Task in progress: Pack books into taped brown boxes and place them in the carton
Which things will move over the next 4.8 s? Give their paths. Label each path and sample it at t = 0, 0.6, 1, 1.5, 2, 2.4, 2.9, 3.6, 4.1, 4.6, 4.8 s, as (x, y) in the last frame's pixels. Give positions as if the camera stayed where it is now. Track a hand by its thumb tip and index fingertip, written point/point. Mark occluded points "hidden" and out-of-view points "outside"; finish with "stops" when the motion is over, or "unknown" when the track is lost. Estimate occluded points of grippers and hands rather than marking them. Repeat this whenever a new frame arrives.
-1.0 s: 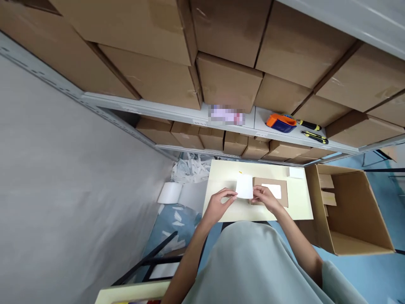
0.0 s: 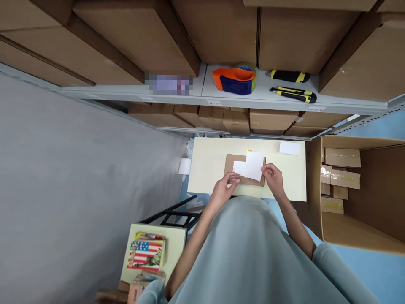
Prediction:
white adhesive label: (254, 166) (255, 181) (246, 184) (240, 178) (242, 172) stops
left hand: (240, 179)/(239, 176) (250, 181)/(247, 181) (246, 185)/(242, 189) (242, 180)/(240, 185) (244, 174)/(243, 178) (244, 173)/(244, 176) (244, 173)/(244, 177) (244, 174)/(246, 162) (239, 171)/(238, 158) (242, 172)/(244, 160) (243, 173)/(245, 161)
right hand: (260, 168)/(261, 170) (262, 182)/(263, 185) (256, 180)/(258, 183) (250, 171)/(251, 172) (247, 162)/(247, 164) (247, 161)/(247, 162) (247, 162)/(247, 162) (248, 174)/(252, 162) (252, 172)/(257, 161) (248, 172)/(252, 161) (248, 172)/(252, 161)

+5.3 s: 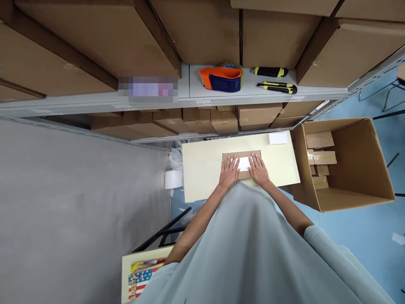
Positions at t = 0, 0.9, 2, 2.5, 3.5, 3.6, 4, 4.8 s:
orange and blue tape dispenser: (221, 78) (221, 78) (237, 132) (247, 161) (246, 172) (245, 172) (241, 179) (254, 194)
left hand: (239, 169)/(240, 158) (221, 125)/(220, 108) (230, 146)/(225, 139) (252, 168)/(246, 164) (232, 169)/(235, 166) (231, 170)/(234, 165) (228, 174)/(230, 171) (246, 187)/(246, 189)
right hand: (248, 168)/(248, 157) (239, 122)/(241, 103) (242, 142)/(237, 139) (246, 169)/(248, 161) (242, 183)/(248, 177) (241, 184)/(247, 178) (238, 191)/(245, 186) (252, 204)/(257, 200)

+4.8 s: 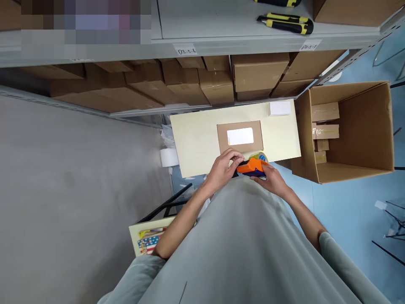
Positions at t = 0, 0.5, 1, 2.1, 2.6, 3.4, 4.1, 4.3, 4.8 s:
white adhesive label: (240, 136) (240, 136) (240, 136) (236, 130) (242, 124) (249, 123) (251, 135) (247, 139) (251, 133)
small brown cardboard box: (240, 138) (240, 138) (240, 138) (236, 131) (242, 125) (249, 124) (251, 135) (249, 138) (247, 137)
orange and blue tape dispenser: (252, 166) (279, 166) (276, 148) (270, 143) (260, 156) (283, 153) (263, 150) (256, 156) (259, 156)
left hand: (243, 157)/(243, 161) (247, 157)/(244, 158) (246, 156)/(244, 157) (244, 135)/(242, 137) (239, 126)/(226, 130) (251, 126)/(238, 122) (246, 128)/(239, 119) (234, 124)/(227, 116) (255, 133)/(249, 125)
right hand: (249, 177)/(255, 173) (280, 173)/(279, 167) (275, 156)/(278, 151) (269, 150)/(271, 146) (262, 163)/(261, 159) (282, 160)/(284, 154) (270, 155)/(265, 151) (264, 160)/(258, 156) (263, 160)/(259, 156)

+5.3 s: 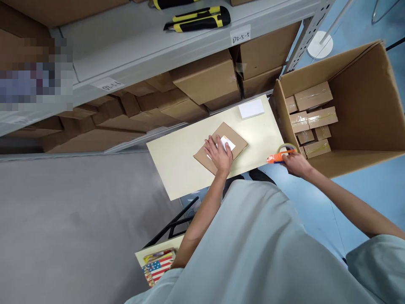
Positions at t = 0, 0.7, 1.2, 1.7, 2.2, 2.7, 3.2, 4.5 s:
white adhesive label: (225, 144) (204, 155) (205, 151) (206, 150) (211, 150) stops
small brown cardboard box: (221, 149) (213, 152) (211, 152) (210, 151) (215, 151) stops
orange and blue tape dispenser: (282, 155) (252, 153) (237, 170) (274, 160) (256, 143) (257, 138) (216, 114) (103, 24)
left hand: (226, 143)/(218, 136) (223, 144)/(217, 135) (234, 154)/(232, 146) (234, 154)/(233, 147) (238, 159)/(238, 152) (238, 159)/(238, 151) (189, 140)/(183, 127) (65, 100)/(60, 84)
right hand: (278, 164)/(282, 158) (254, 161)/(256, 155) (242, 175)/(240, 170) (275, 168)/(276, 162) (255, 151)/(259, 143) (250, 147)/(256, 145) (213, 126)/(223, 118) (101, 40)/(91, 7)

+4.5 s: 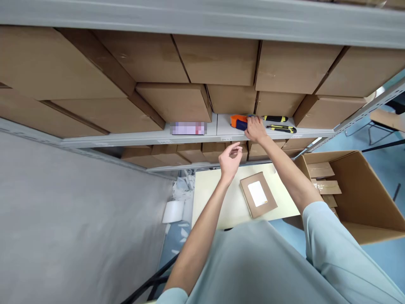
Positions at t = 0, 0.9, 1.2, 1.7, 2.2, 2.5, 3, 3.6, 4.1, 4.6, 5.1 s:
white adhesive label: (258, 193) (258, 193) (258, 193) (258, 193) (258, 193) (258, 193) (259, 191) (256, 203) (261, 198) (265, 193) (270, 188)
left hand: (240, 149)/(240, 143) (272, 190)/(269, 187) (270, 194)/(268, 189) (271, 191)/(267, 187) (272, 190)/(268, 189) (271, 192)/(268, 188) (255, 176)/(254, 172) (253, 181)/(251, 180) (243, 197)/(237, 192) (249, 199)/(242, 191) (253, 199)/(249, 193)
right hand: (244, 128)/(246, 119) (281, 198)/(277, 195) (282, 203)/(278, 194) (280, 194)/(277, 196) (272, 195)/(269, 190) (275, 196)/(270, 195) (279, 197)/(276, 200) (282, 198)/(278, 199) (268, 194)/(277, 192) (265, 196)/(277, 193) (282, 209)/(285, 203)

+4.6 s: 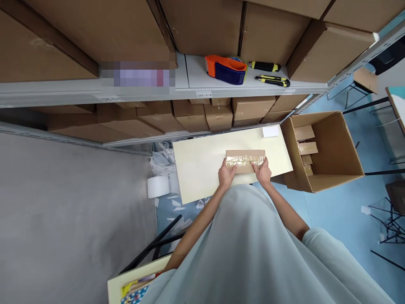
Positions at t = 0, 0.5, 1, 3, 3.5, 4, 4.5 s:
white adhesive label: (254, 157) (258, 152) (306, 162) hidden hidden hidden hidden
small brown cardboard box: (245, 161) (251, 163) (299, 173) (289, 163) (305, 156) hidden hidden
left hand: (238, 164)/(229, 157) (242, 164)/(237, 159) (288, 171)/(284, 161) (286, 161)/(283, 158) (306, 157)/(306, 156) (268, 175)/(261, 170) (191, 280)/(185, 271)
right hand: (254, 160)/(265, 156) (270, 169)/(273, 164) (317, 189)/(317, 184) (292, 167)/(290, 167) (308, 154)/(304, 156) (281, 166)/(275, 163) (197, 264)/(197, 247)

